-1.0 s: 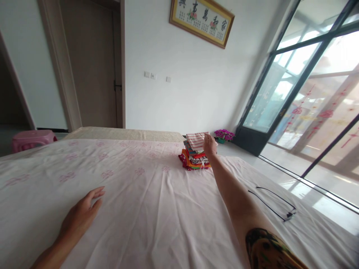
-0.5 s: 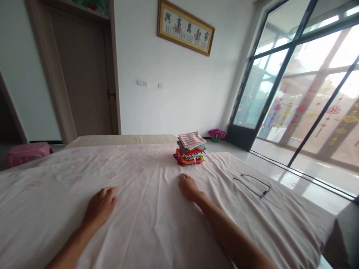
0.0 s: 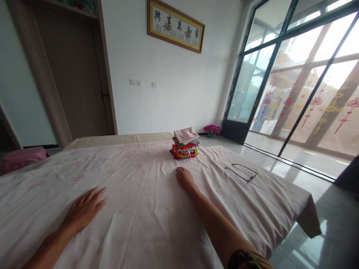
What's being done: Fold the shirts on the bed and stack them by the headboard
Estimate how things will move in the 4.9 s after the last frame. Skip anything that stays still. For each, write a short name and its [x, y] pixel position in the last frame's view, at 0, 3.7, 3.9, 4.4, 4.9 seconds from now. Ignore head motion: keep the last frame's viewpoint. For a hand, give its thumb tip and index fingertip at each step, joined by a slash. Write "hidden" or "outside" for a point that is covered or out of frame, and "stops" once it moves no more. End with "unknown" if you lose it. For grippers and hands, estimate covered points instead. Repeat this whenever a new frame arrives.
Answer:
red shirt: [186, 146] [171, 139] [134, 167] [136, 167] [138, 169]
teal and orange striped shirt: hidden [166, 133] [128, 183] stops
white shirt with pink stripes: [186, 135] [155, 140] [135, 183] stops
left hand: [103, 201]/[104, 189] [102, 189]/[104, 187] [98, 188]/[102, 183] [100, 188]/[106, 185] [104, 182]/[107, 180]
right hand: [178, 173]/[176, 170] [165, 148]/[168, 145] [148, 169]/[144, 168] [149, 163]/[148, 159] [151, 165]/[146, 165]

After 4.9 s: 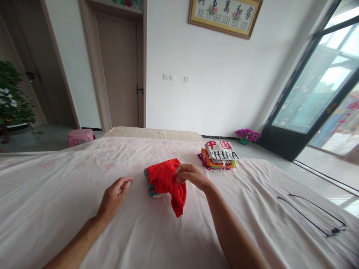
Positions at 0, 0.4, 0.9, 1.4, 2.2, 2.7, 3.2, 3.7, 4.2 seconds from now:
red shirt: [167, 180] [176, 187] [177, 179] [164, 189] [145, 199] [127, 167] [52, 172] stops
teal and orange striped shirt: [151, 187] [151, 187] [151, 187] [151, 187] [151, 187] [151, 187] [163, 175] [163, 174] [151, 185]
left hand: [130, 183]/[133, 180] [155, 181]/[156, 176] [129, 155]/[131, 157] [137, 174]/[134, 170] [134, 181]/[134, 175] [94, 155]/[96, 152] [110, 163]/[108, 157] [147, 174]/[148, 174] [130, 173]/[128, 169]
right hand: [181, 175]/[176, 174] [185, 173]/[179, 166] [186, 161]/[187, 156] unknown

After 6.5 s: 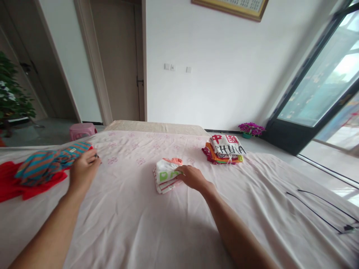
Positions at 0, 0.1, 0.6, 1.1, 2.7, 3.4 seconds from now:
white shirt with green letters and orange trim: [168, 170] [168, 168] [155, 187] [153, 187] [169, 182] hidden
white shirt with pink stripes: [169, 186] [169, 186] [169, 186] [169, 186] [169, 186] [171, 178]
left hand: [104, 158]/[103, 152] [124, 160]/[123, 158] [149, 173]/[149, 172] [132, 169]/[132, 180] [164, 188]/[164, 184] unknown
right hand: [179, 176]/[175, 173] [179, 172]/[175, 170] [172, 180]/[167, 170] [181, 164]/[181, 167] [181, 157]/[179, 160] [184, 171]/[185, 168]

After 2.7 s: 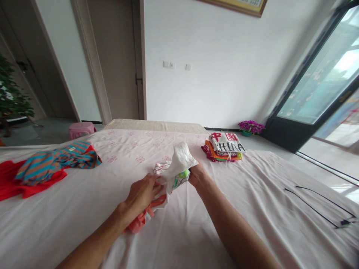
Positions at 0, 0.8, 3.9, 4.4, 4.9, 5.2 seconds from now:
white shirt with green letters and orange trim: [168, 179] hidden [99, 154] stops
white shirt with pink stripes: [162, 167] [170, 175] [108, 146] [58, 173] [77, 168] [77, 168]
right hand: [180, 155]/[179, 157] [184, 169]/[184, 166] [182, 174]/[175, 174] [180, 174]/[174, 175] [191, 165]/[186, 161] [222, 151]/[221, 144]

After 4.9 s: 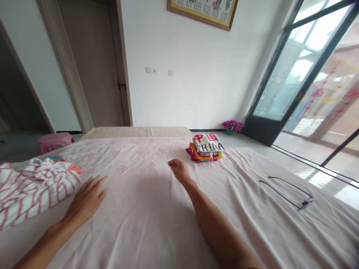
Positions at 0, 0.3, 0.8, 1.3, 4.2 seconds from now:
white CHINA print shirt: [208, 143] [207, 143] [194, 144] [136, 175] [37, 182]
right hand: [174, 169]/[169, 165] [203, 152]/[202, 145] [196, 135]/[195, 138] [171, 149]/[169, 149] [196, 154]/[195, 153]

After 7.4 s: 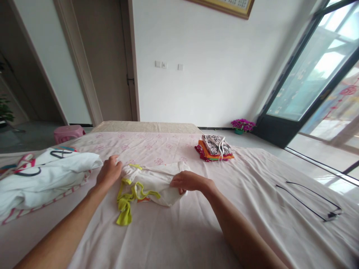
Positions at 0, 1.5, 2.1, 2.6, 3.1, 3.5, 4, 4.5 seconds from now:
white printed top with yellow-green trim: [153, 185] [54, 160] stops
pale pink garment with dark print: [217, 144] [217, 144] [213, 140] [162, 149] [145, 182] [150, 180] [160, 178] [156, 189]
left hand: [124, 162]/[122, 157] [106, 176]/[107, 165] [113, 180]/[114, 173] [112, 180]/[114, 175] [109, 178]/[112, 171] [110, 178]/[112, 172] [130, 187]/[134, 182] [100, 170]/[98, 164]
right hand: [174, 187]/[175, 192] [196, 161]/[193, 157] [217, 146]/[215, 146] [188, 126]/[184, 128] [165, 177]/[164, 170] [183, 162]/[179, 161] [180, 171]/[179, 167] [177, 183]/[172, 176]

